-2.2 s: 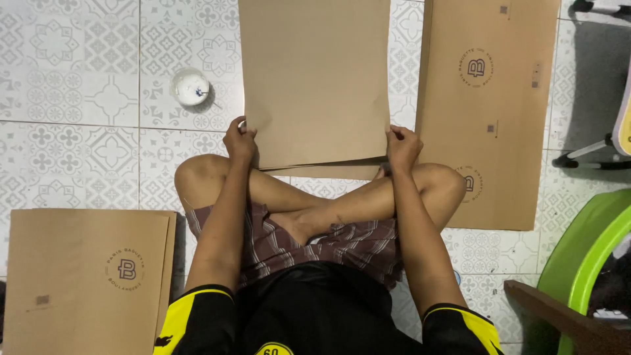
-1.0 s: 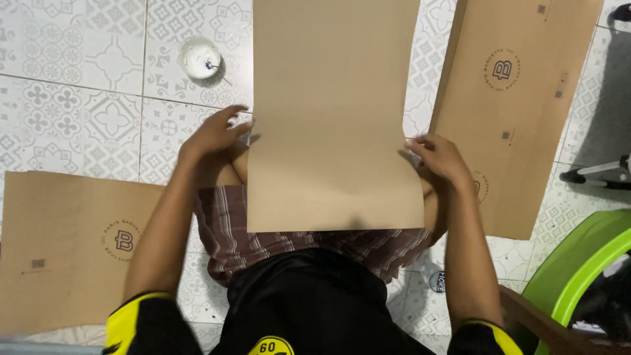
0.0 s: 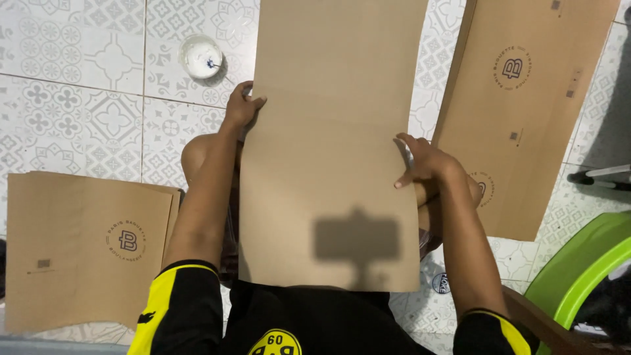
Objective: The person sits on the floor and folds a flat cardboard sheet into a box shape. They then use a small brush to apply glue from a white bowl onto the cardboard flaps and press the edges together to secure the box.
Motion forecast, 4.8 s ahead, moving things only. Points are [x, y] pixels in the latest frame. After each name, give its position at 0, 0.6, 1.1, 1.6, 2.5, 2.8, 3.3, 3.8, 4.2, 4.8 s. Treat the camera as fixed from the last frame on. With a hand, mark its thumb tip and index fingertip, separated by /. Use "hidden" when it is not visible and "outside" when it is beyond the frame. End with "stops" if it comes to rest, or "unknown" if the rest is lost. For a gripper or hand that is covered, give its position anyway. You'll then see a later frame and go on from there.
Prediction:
brown cardboard sheet with logo: [335, 133] [332, 126] [332, 130] [331, 166] [324, 188] [319, 193] [320, 191] [323, 196] [323, 194] [327, 198]
left hand: [265, 98]/[252, 84] [266, 81]/[260, 72] [266, 70]/[257, 52] [248, 91]/[260, 84] [235, 127]/[247, 107] [245, 121]/[241, 106] [243, 123]/[239, 101] [294, 121]/[291, 119] [319, 128]/[319, 121] [353, 133]/[352, 125]
right hand: [396, 189]/[399, 136] [399, 108]/[410, 99] [406, 83]/[418, 77] [424, 113]/[426, 111] [336, 157]/[341, 121] [335, 161]/[335, 124] [344, 136]/[350, 120] [341, 139]/[343, 125] [364, 146]/[368, 126] [386, 144]/[394, 131]

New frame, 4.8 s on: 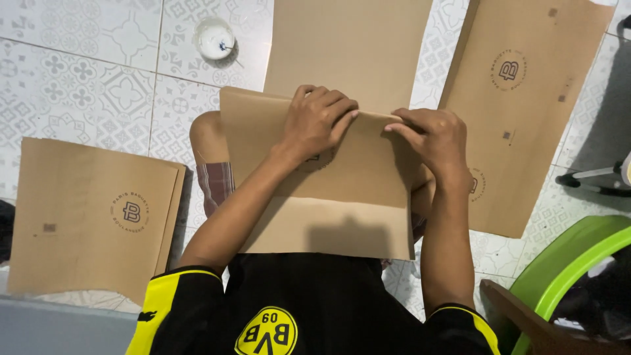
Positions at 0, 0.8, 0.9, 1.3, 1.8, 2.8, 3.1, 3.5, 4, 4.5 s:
left hand: [356, 113]/[356, 106] [375, 127]/[375, 117] [373, 126]/[373, 119] [389, 129]/[390, 121] [397, 138]/[395, 130] [250, 111]/[250, 102] [255, 105]/[254, 103] [256, 93]/[254, 96] [296, 109]/[288, 94] [327, 114]/[325, 111]
right hand: [386, 124]/[394, 113] [403, 132]/[414, 123] [400, 131]/[412, 125] [398, 131]/[410, 126] [397, 140]/[417, 128] [390, 120]/[401, 103] [313, 111]/[319, 98] [316, 108]/[326, 112] [312, 116]/[317, 110] [338, 124]/[340, 117]

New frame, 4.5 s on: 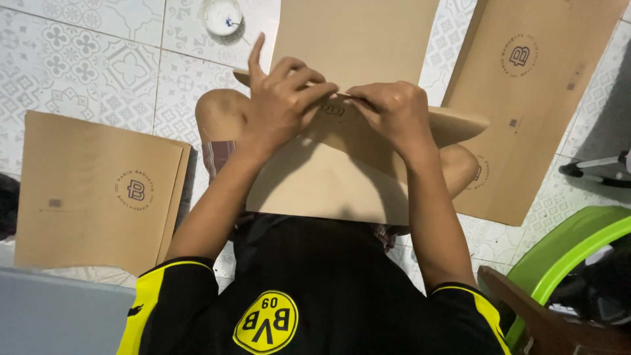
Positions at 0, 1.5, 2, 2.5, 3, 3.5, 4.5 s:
brown cardboard sheet with logo: [340, 146] [354, 147] [357, 145] [347, 136] [348, 134] [350, 142] [321, 131]
left hand: [336, 91]/[334, 87] [402, 116]/[405, 111] [434, 120]/[432, 114] [453, 128]/[452, 121] [469, 130]/[467, 123] [337, 102]/[332, 78] [251, 67]/[256, 65]
right hand: [346, 102]/[349, 95] [435, 127]/[453, 124] [440, 131]/[467, 116] [430, 116]/[456, 106] [440, 113]/[457, 107] [463, 125]/[483, 121] [316, 73]/[321, 69]

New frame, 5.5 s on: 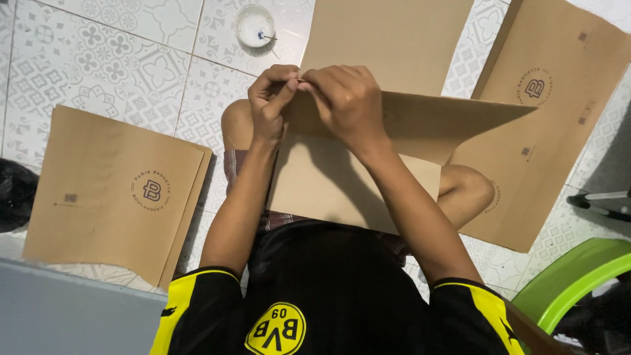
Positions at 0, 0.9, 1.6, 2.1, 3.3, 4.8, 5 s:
brown cardboard sheet with logo: [375, 148] [374, 135] [381, 124] [378, 121] [378, 137] [361, 117] [359, 121]
left hand: [295, 80]/[294, 78] [296, 43]/[292, 44] [312, 12]/[307, 13] [311, 12]/[308, 8] [276, 117]/[270, 116] [293, 139]/[285, 92] [287, 132]/[284, 107]
right hand: [299, 83]/[305, 79] [450, 69]/[456, 72] [505, 73]/[501, 72] [521, 79]/[497, 60] [483, 156]/[481, 163] [319, 144]/[319, 111] [322, 141]/[323, 114]

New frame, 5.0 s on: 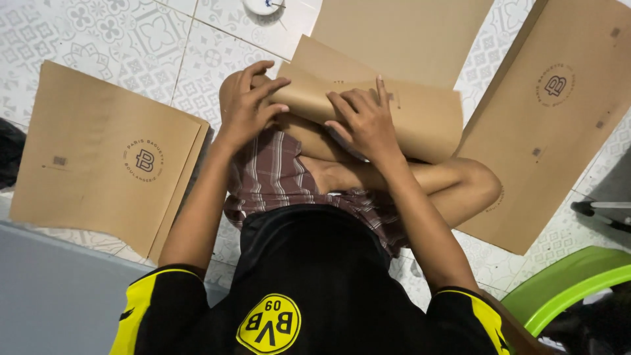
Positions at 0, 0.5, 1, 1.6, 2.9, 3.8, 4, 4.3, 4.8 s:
brown cardboard sheet with logo: [367, 104] [371, 106] [365, 106] [368, 103] [379, 108] [380, 104] [383, 104] [383, 105] [391, 105]
left hand: [289, 109]/[288, 81] [285, 102]/[285, 93] [290, 102]/[288, 94] [312, 120]/[315, 102] [370, 125]/[372, 120] [420, 149]/[426, 135] [423, 145]/[421, 141] [437, 150]/[438, 146] [456, 156]/[452, 150]
right hand: [326, 123]/[329, 93] [328, 123]/[330, 99] [330, 124]/[325, 104] [354, 131]/[360, 115] [431, 153]/[447, 135] [432, 151]/[453, 142] [441, 153]/[465, 146] [443, 156]/[462, 151] [448, 156]/[468, 149]

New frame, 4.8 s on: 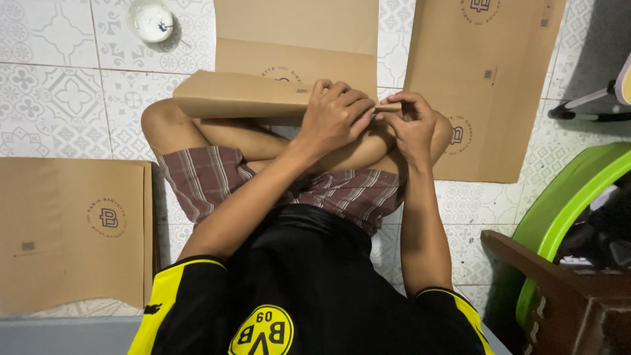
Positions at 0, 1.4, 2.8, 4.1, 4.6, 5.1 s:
brown cardboard sheet with logo: [294, 84] [279, 99] [270, 99] [276, 94] [285, 93] [291, 66]
left hand: [373, 110]/[369, 105] [216, 138]/[205, 123] [212, 132]/[209, 128] [207, 121]/[203, 121] [207, 145]/[203, 142] [228, 119]/[225, 109]
right hand: [374, 113]/[390, 99] [352, 147]/[353, 126] [228, 132]/[224, 130] [316, 123]/[312, 122] [383, 147]/[378, 143] [375, 115]/[374, 109]

